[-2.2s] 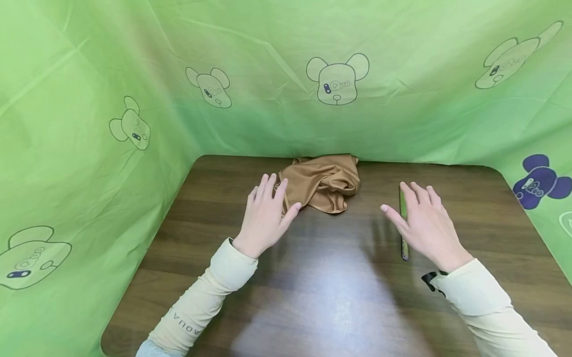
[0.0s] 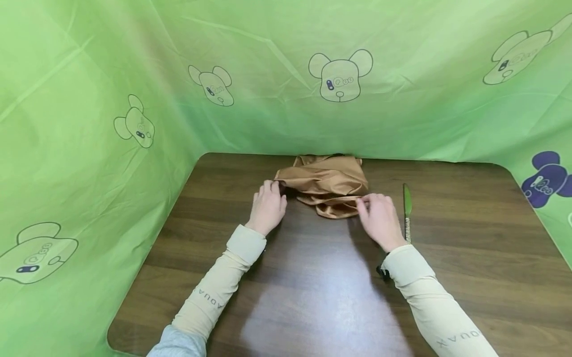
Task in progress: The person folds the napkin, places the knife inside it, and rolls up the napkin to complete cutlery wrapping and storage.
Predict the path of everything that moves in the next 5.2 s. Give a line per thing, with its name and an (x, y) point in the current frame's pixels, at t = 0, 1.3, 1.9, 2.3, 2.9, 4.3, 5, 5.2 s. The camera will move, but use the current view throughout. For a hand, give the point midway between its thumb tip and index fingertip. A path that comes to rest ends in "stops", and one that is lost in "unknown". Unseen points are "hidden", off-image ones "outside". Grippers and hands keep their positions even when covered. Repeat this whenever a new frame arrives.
brown satin napkin: (325, 182) (324, 192) (321, 193) (318, 194) (309, 217) (304, 225) (304, 231) (303, 231)
left hand: (286, 189) (283, 197) (321, 240) (315, 240) (274, 235) (282, 235) (274, 232) (278, 224)
right hand: (368, 201) (381, 208) (355, 223) (359, 233) (375, 225) (345, 230) (362, 228) (363, 226)

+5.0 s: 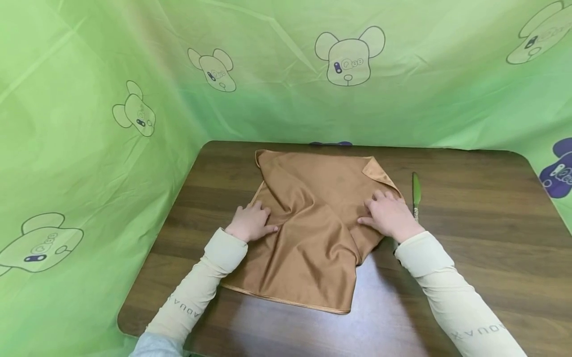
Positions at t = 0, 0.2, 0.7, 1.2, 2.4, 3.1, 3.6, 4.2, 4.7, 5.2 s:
brown satin napkin: (309, 223) (309, 224) (305, 240) (305, 244) (303, 246) (302, 246) (301, 246) (302, 245) (305, 234) (305, 224)
left hand: (279, 224) (283, 216) (275, 226) (265, 209) (256, 202) (259, 194) (253, 188) (272, 219) (278, 222) (280, 217)
right hand: (370, 220) (371, 218) (376, 231) (382, 210) (378, 207) (374, 214) (376, 214) (378, 222) (373, 224) (370, 215)

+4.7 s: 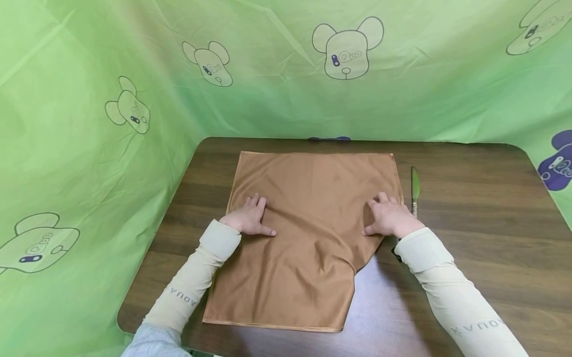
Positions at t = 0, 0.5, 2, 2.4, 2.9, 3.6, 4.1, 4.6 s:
brown satin napkin: (304, 230) (304, 220) (299, 216) (298, 216) (303, 215) (306, 215) stops
right hand: (373, 220) (369, 211) (363, 211) (362, 216) (380, 213) (378, 246) (385, 253) (392, 253)

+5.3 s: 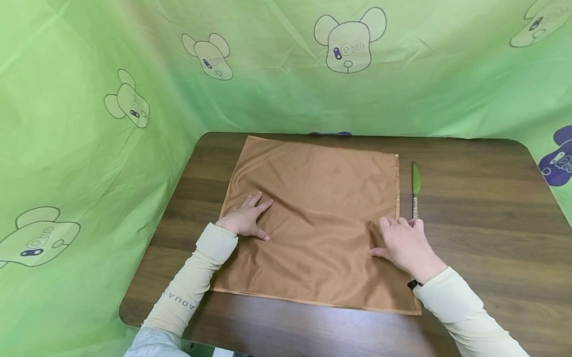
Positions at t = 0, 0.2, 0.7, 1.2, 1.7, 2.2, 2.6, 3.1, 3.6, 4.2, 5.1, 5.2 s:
right hand: (384, 244) (382, 233) (373, 227) (378, 224) (384, 220) (388, 216) (384, 214) (373, 213) stops

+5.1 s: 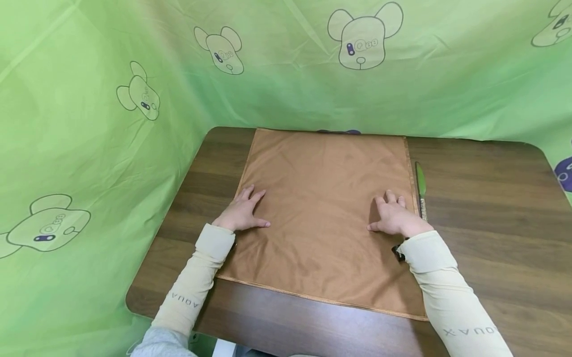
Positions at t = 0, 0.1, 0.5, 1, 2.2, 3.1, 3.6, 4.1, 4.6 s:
left hand: (271, 208) (269, 208) (251, 214) (229, 243) (232, 257) (230, 255) (232, 254) stops

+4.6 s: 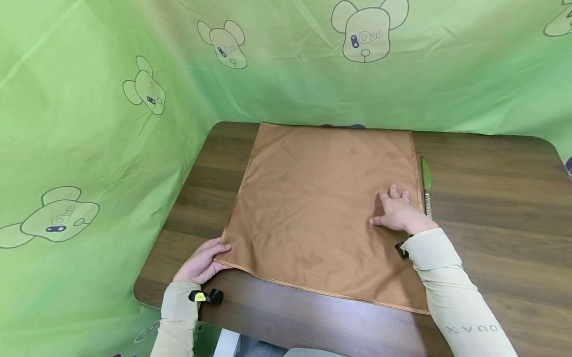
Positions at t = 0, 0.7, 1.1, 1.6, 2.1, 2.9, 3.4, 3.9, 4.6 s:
left hand: (237, 244) (237, 240) (240, 233) (243, 229) (244, 226) (250, 217) (253, 213) (258, 207) (265, 200)

